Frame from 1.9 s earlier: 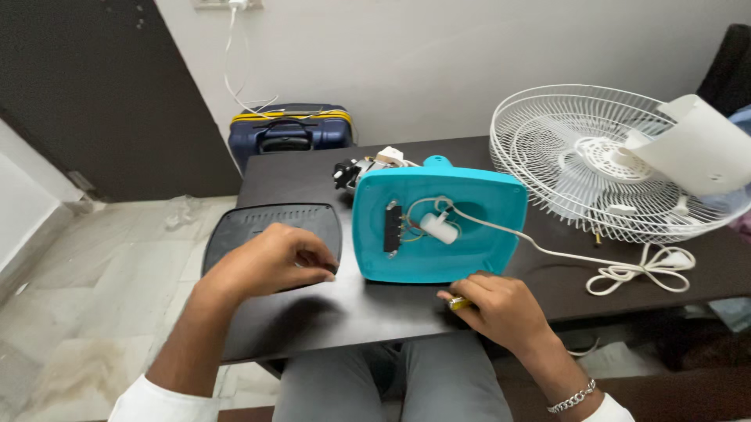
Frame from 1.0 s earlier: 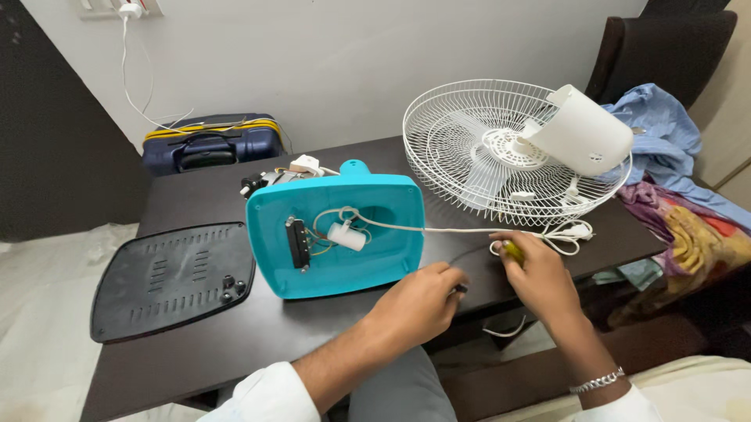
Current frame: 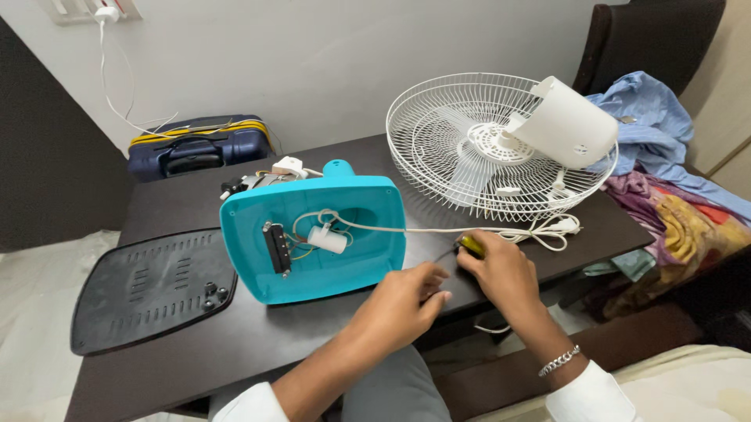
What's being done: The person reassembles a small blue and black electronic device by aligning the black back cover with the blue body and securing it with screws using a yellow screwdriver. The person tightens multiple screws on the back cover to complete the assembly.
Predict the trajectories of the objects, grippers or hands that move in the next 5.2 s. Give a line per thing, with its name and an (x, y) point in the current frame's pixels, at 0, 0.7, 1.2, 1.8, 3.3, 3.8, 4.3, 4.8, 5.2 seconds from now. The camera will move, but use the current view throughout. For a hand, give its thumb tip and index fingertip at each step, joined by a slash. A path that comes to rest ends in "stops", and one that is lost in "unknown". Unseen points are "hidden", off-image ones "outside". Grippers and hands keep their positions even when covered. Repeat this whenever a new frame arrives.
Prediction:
yellow screwdriver: (471, 245) (479, 245) (469, 259) (360, 305) (482, 267) (484, 239) (487, 233) (487, 233) (486, 224)
small black rubber foot: (208, 306) (208, 306) (208, 306) (211, 304) (456, 261) (463, 246) (469, 235) (470, 235) (460, 232)
left hand: (449, 294)/(446, 274) (193, 287)/(202, 280) (203, 306)/(206, 281) (212, 309)/(213, 292) (402, 275)/(403, 258) (342, 182)/(340, 155) (341, 183)/(335, 165) (322, 182)/(315, 166) (203, 187)/(196, 182)
right hand: (459, 253)/(467, 236) (461, 257)/(472, 232) (450, 258)/(463, 246) (337, 309)/(349, 294) (460, 271)/(458, 252) (471, 247)/(476, 229) (477, 243)/(477, 227) (478, 242)/(480, 222) (463, 220)/(475, 208)

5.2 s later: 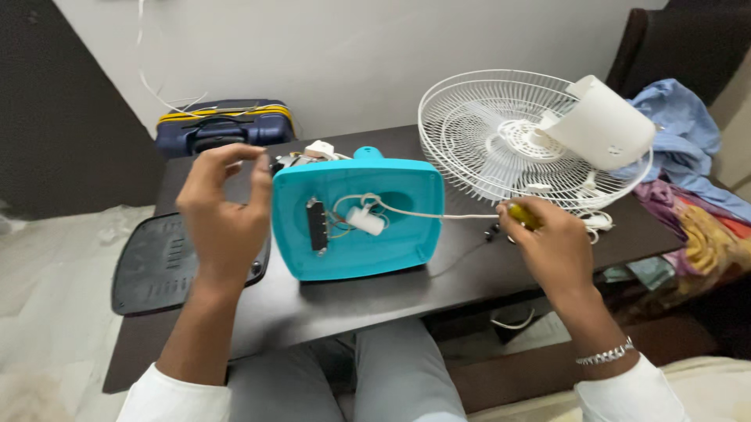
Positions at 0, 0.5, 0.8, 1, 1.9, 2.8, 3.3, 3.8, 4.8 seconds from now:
yellow screwdriver: (522, 216) (272, 263) (209, 258) (217, 248) (257, 258) (295, 262) (381, 253) (479, 244) (516, 233)
small black rubber foot: (245, 260) (245, 260) (243, 259) (242, 259) (237, 257) (296, 262) (341, 266) (446, 249) (484, 236)
left hand: (261, 157)/(256, 151) (206, 245)/(194, 221) (174, 258)/(161, 233) (175, 256)/(164, 233) (231, 265)/(239, 247) (234, 254)/(234, 237) (336, 275)/(342, 260) (438, 258)/(445, 248) (467, 202)/(475, 193)
right hand: (500, 210)/(511, 200) (260, 276)/(246, 251) (208, 264)/(202, 245) (222, 253)/(216, 239) (258, 268)/(253, 249) (271, 269)/(281, 268) (355, 263)/(353, 257) (450, 248)/(444, 245) (501, 240)/(511, 225)

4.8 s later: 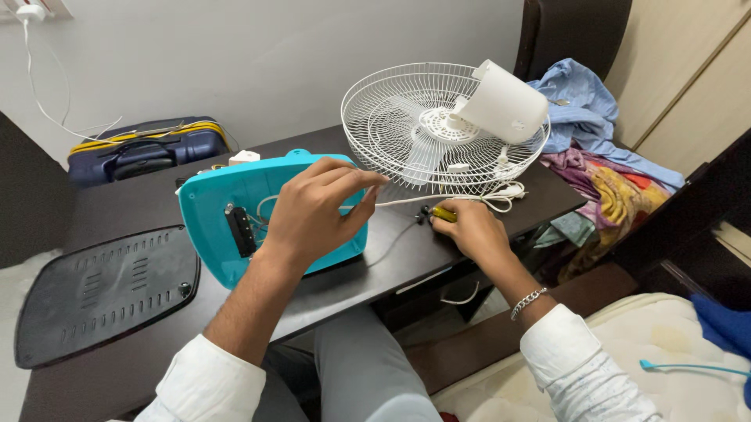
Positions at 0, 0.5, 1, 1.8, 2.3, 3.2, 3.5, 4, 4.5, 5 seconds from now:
black vented base cover: (111, 291) (111, 291) (111, 291) (111, 291) (111, 291) (111, 291) (111, 291) (111, 291) (98, 273) (37, 219)
yellow screwdriver: (444, 215) (448, 209) (430, 210) (292, 295) (287, 295) (280, 300) (276, 298) (301, 275) (406, 222) (426, 218)
small black rubber foot: (412, 222) (427, 216) (419, 218) (402, 222) (402, 222) (402, 222) (402, 222) (402, 222) hidden hidden
small black rubber foot: (184, 288) (184, 288) (184, 288) (176, 293) (247, 307) (247, 319) (243, 320) hidden hidden hidden
left hand: (378, 191)/(383, 181) (343, 187)/(346, 177) (93, 236)/(99, 239) (179, 293)/(181, 278) (247, 315)/(252, 300) (244, 327)/(252, 314) (238, 327)/(247, 315) (63, 282)/(13, 267) (5, 301)/(7, 296) outside
right hand: (431, 223)/(439, 208) (433, 215)/(439, 203) (405, 211)/(414, 210) (265, 313)/(277, 305) (258, 313)/(259, 296) (256, 319)/(258, 311) (254, 321)/(253, 313) (287, 293)/(286, 284) (396, 235)/(401, 218) (413, 228)/(418, 214)

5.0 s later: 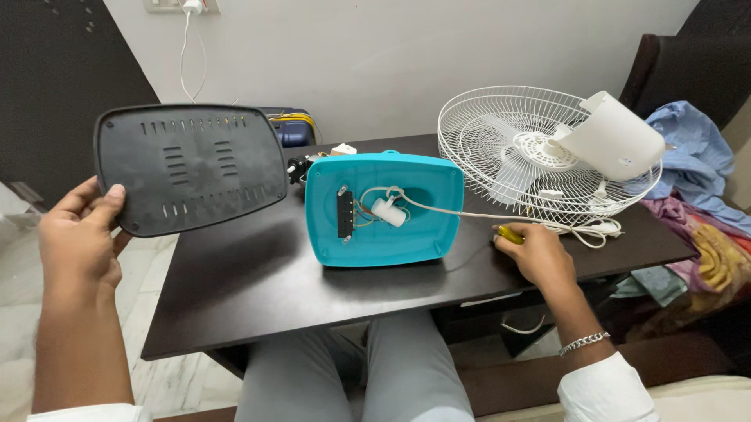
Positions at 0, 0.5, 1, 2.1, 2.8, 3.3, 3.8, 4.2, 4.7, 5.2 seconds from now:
black vented base cover: (194, 168) (185, 130) (376, 262) (406, 258) (398, 224) (388, 212) stops
yellow screwdriver: (509, 234) (532, 222) (482, 265) (463, 211) (495, 235) (485, 224) (480, 218) (481, 215) (481, 213) (489, 221)
left hand: (117, 191)/(109, 179) (102, 181)/(89, 164) (267, 272)/(265, 279) (379, 215)/(378, 193) (328, 226)/(316, 205) (320, 215)/(306, 195) (315, 210)/(303, 193) (317, 210)/(305, 195) (317, 204)/(309, 189) (310, 199)/(305, 185)
right hand: (494, 241)/(500, 229) (508, 218)/(512, 219) (521, 249)/(465, 245) (445, 219)/(439, 218) (467, 227)/(483, 202) (463, 207)/(472, 191) (456, 203)/(464, 189) (457, 199)/(465, 187) (457, 196)/(466, 186) (465, 200)/(471, 197)

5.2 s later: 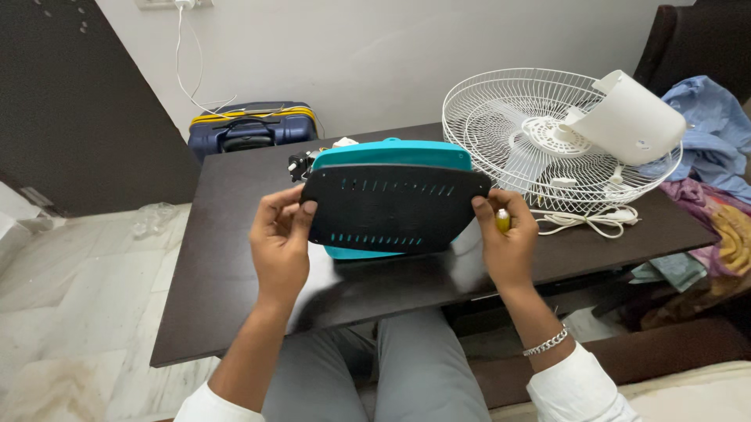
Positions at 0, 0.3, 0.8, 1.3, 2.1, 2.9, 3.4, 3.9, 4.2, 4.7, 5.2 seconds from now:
black vented base cover: (393, 210) (363, 237) (414, 193) (386, 218) (390, 212) (394, 197) (386, 202) (385, 207) stops
yellow screwdriver: (502, 220) (494, 244) (498, 240) (494, 234) (502, 219) (499, 201) (480, 194) (475, 193) (475, 197) (478, 200) (489, 202)
left hand: (313, 203)/(307, 188) (338, 210)/(330, 176) (353, 219)/(288, 156) (323, 223)/(315, 204) (340, 215)/(315, 193) (335, 200)/(313, 167) (325, 201)/(304, 166) (336, 212)/(319, 174) (338, 214)/(301, 162) (338, 217)/(301, 167) (339, 221)/(302, 172)
right hand: (476, 198)/(483, 194) (447, 258)/(462, 197) (473, 224)/(489, 208) (457, 237)/(464, 231) (470, 211)/(473, 198) (472, 191)/(473, 184) (460, 181)/(461, 170) (456, 186)/(446, 174) (453, 186)/(453, 170) (453, 187)/(463, 162) (456, 187)/(465, 170)

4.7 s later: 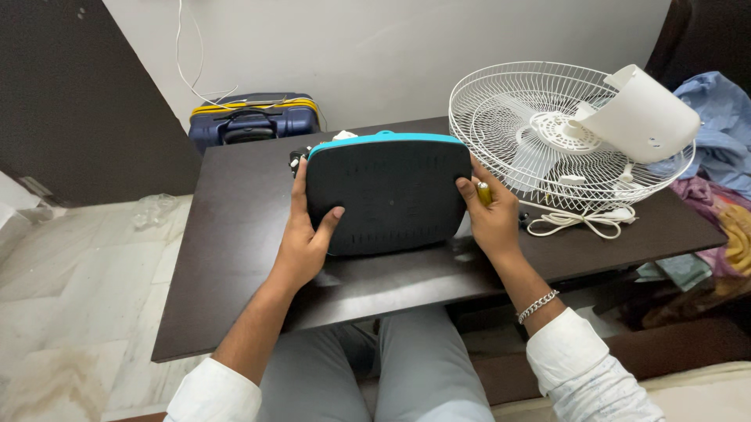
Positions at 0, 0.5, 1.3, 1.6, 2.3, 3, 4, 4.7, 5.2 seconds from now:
left hand: (340, 210)/(301, 158) (341, 215)/(302, 164) (343, 212)/(301, 161) (344, 215)/(301, 158) (338, 224)/(302, 161) (320, 230)/(302, 172) (329, 205)/(305, 161) (339, 223)/(320, 178) (326, 196)/(312, 157)
right hand: (459, 180)/(468, 154) (462, 180)/(471, 162) (467, 170)/(458, 167) stops

